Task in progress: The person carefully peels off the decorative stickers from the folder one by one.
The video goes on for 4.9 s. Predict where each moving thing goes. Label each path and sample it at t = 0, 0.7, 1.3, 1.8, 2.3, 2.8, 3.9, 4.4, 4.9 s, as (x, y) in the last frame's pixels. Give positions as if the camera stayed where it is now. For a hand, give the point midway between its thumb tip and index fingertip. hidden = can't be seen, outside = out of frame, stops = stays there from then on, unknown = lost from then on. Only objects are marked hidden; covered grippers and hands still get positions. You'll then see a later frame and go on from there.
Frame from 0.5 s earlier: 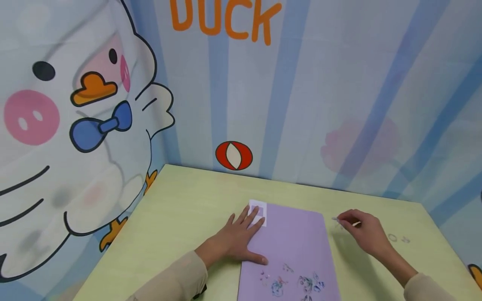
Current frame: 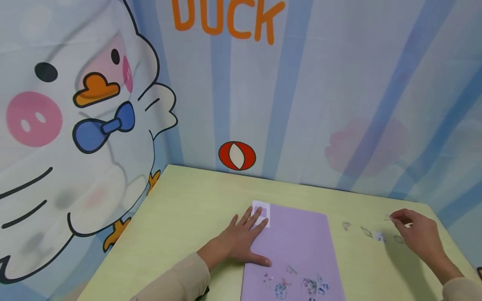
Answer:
purple folder: (292, 256) (292, 256) (292, 256) (292, 256) (284, 245) hidden (287, 245) stops
tiny pale purple sticker: (388, 217) (422, 237) (423, 246) (425, 247) stops
small green sprig sticker: (291, 270) (291, 270) (291, 270) (291, 270) (291, 270) (291, 270) (291, 270) (297, 251) (298, 247)
right hand: (377, 214) (413, 233) (414, 241) (407, 230) (351, 220) (311, 232) (281, 246) (283, 241) (289, 237)

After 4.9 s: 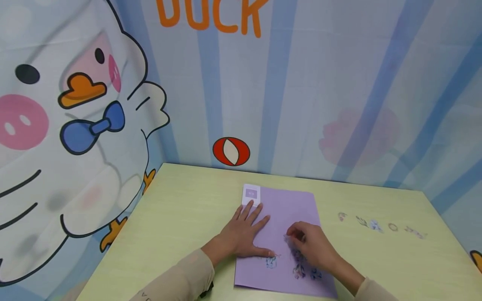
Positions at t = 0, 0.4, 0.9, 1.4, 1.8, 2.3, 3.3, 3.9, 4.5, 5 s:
small green sprig sticker: (286, 237) (320, 227) (341, 225) (343, 225) stops
green and pink floral sticker: (297, 256) (297, 256) (297, 256) (297, 256) (297, 256) (297, 256) (297, 256) (297, 246) (332, 228) (358, 231)
right hand: (285, 230) (318, 220) (336, 221) (337, 220) (325, 223) (293, 242) (292, 248) (296, 238) (328, 221) (352, 226)

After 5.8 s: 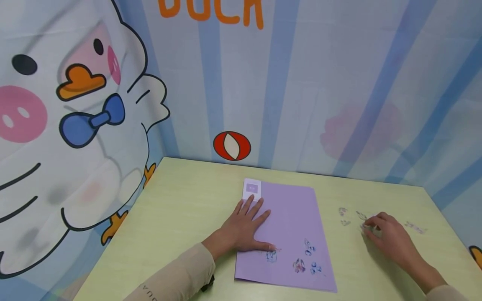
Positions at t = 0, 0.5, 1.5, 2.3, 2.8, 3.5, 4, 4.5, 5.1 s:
blue flower sticker: (310, 247) (310, 247) (310, 247) (310, 247) (309, 248) (319, 245) (363, 225) (388, 226) (387, 236)
right hand: (354, 224) (344, 222) (298, 238) (299, 238) (299, 233) (313, 233) (358, 218) (382, 224) (374, 238)

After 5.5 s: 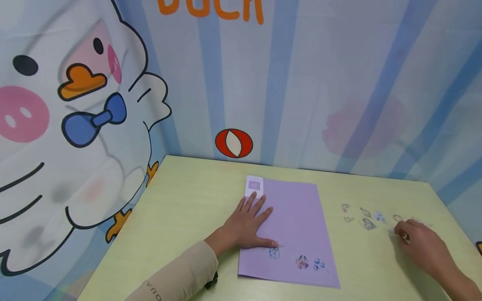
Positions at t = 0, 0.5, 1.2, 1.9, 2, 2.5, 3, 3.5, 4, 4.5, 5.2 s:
small purple petals sticker: hidden hidden hidden (263, 242) (263, 242) (263, 242) (263, 242) (263, 242) (263, 243) (262, 241) (323, 223)
right hand: (384, 231) (384, 231) (372, 221) (314, 219) (306, 219) (267, 228) (259, 236) (259, 235) (259, 236) (259, 233) (319, 217)

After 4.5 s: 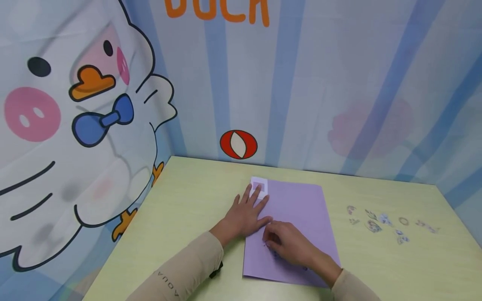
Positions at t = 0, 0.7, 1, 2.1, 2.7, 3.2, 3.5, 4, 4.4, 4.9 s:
small purple petals sticker: (266, 242) (328, 225) (369, 225) (420, 239) (422, 240) (424, 240) (427, 241) stops
right hand: (263, 234) (324, 219) (363, 219) (412, 234) (411, 235) (415, 236) (418, 236) (381, 225) (332, 221) (282, 237)

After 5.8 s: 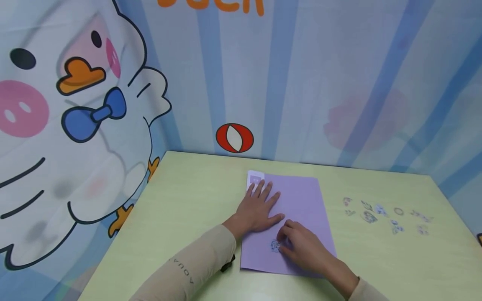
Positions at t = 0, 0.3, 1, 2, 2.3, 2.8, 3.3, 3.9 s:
small pink sprig sticker: hidden hidden (278, 241) (342, 218) (359, 228) (356, 225) stops
right hand: (276, 238) (275, 237) (274, 237) (336, 215) (353, 221) (349, 222) (332, 223) (276, 235)

